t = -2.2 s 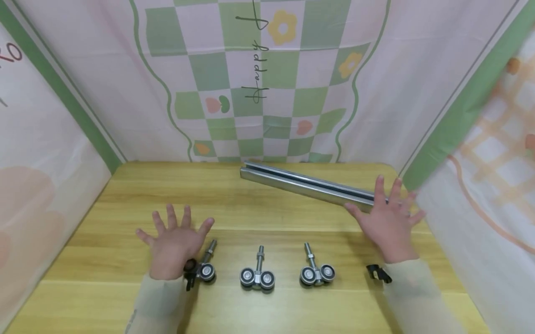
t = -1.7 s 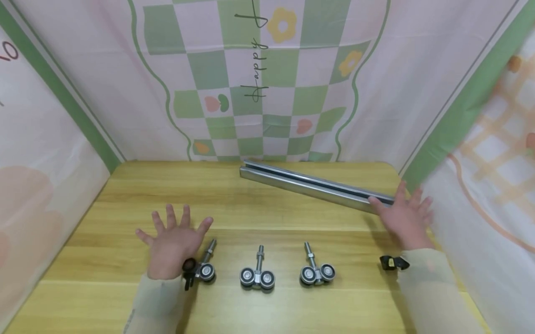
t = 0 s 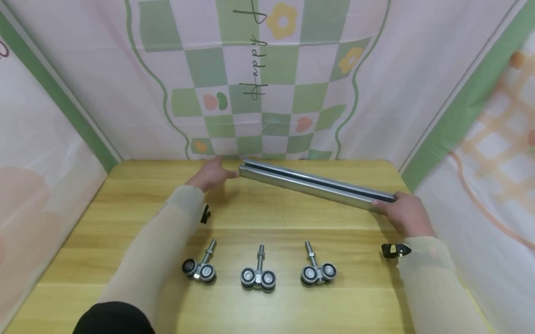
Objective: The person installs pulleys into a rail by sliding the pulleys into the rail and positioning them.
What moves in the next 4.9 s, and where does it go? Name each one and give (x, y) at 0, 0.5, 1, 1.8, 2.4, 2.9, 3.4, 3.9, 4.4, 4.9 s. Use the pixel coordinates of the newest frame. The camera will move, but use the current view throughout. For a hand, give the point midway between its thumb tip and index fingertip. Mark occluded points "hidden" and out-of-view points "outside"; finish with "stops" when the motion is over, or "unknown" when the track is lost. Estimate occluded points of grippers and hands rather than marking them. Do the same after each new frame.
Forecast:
long silver metal rail: (318, 186) (318, 186) (317, 187) (315, 191) (315, 191) (310, 190) (302, 189) (291, 187) (285, 189) (280, 190)
left hand: (242, 165) (255, 164) (258, 168) (255, 179) (256, 179) (252, 178) (246, 179) (235, 179) (231, 181) (226, 182)
right hand: (393, 201) (393, 203) (393, 204) (389, 208) (390, 208) (383, 206) (375, 201) (364, 196) (358, 196) (354, 196)

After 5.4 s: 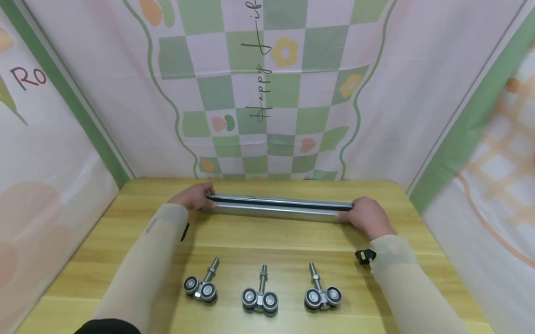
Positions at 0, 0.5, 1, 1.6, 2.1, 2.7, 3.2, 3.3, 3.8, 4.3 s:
long silver metal rail: (279, 208) (274, 210) (271, 211) (266, 215) (264, 217) (263, 219) (263, 221) stops
left hand: (226, 200) (222, 204) (219, 207) (213, 212) (210, 214) (208, 215) stops
right hand: (353, 215) (350, 216) (348, 216) (345, 219) (343, 222) (342, 224) (341, 224) (341, 224) (343, 214) (334, 234)

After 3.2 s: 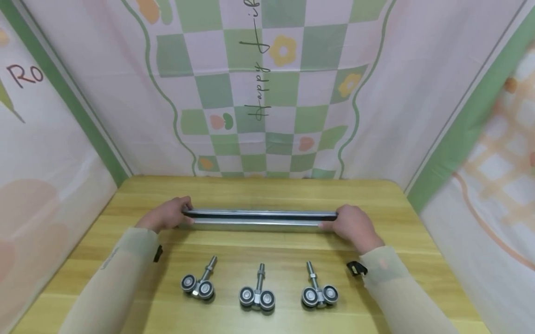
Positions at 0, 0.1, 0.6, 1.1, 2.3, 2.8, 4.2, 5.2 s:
right hand: (339, 223) (339, 223) (341, 213) (332, 233) (329, 254) (325, 258) (326, 256) (322, 269)

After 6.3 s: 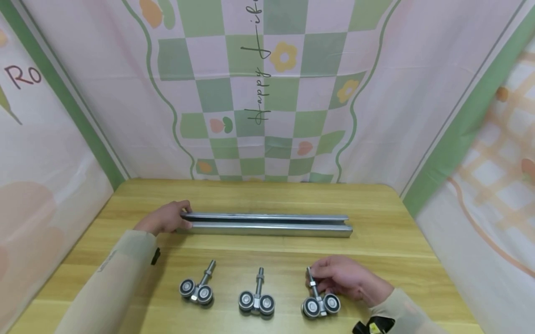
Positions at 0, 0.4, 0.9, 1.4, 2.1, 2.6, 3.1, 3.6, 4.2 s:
four-wheel metal pulley with bolt: (319, 301) (319, 301) (321, 296) (322, 287) (321, 274) (321, 274) (321, 274) (326, 268) (337, 262)
right hand: (319, 276) (320, 276) (324, 268) (329, 260) (333, 263) (332, 268) (333, 264) (341, 256) (355, 250)

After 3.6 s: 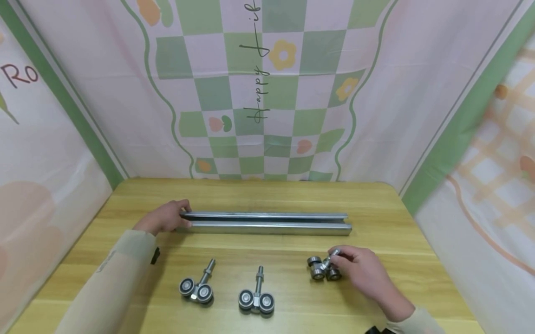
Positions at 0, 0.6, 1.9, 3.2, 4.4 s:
four-wheel metal pulley with bolt: (325, 266) (336, 261) (366, 246) (380, 232) (366, 226)
right hand: (340, 255) (354, 249) (386, 235) (396, 220) (382, 215)

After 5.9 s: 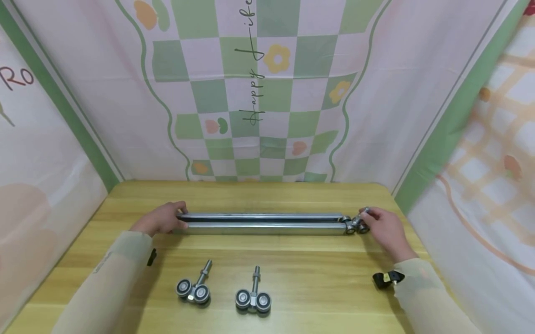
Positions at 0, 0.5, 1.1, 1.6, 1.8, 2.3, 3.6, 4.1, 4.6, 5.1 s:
four-wheel metal pulley with bolt: (354, 224) (352, 223) (348, 222) (343, 221) (342, 221) (338, 221) (322, 220) (307, 219) (293, 219) (288, 219)
right hand: (373, 211) (367, 210) (365, 211) (358, 212) (356, 212) (350, 214) (336, 208) (320, 208) (304, 208) (300, 207)

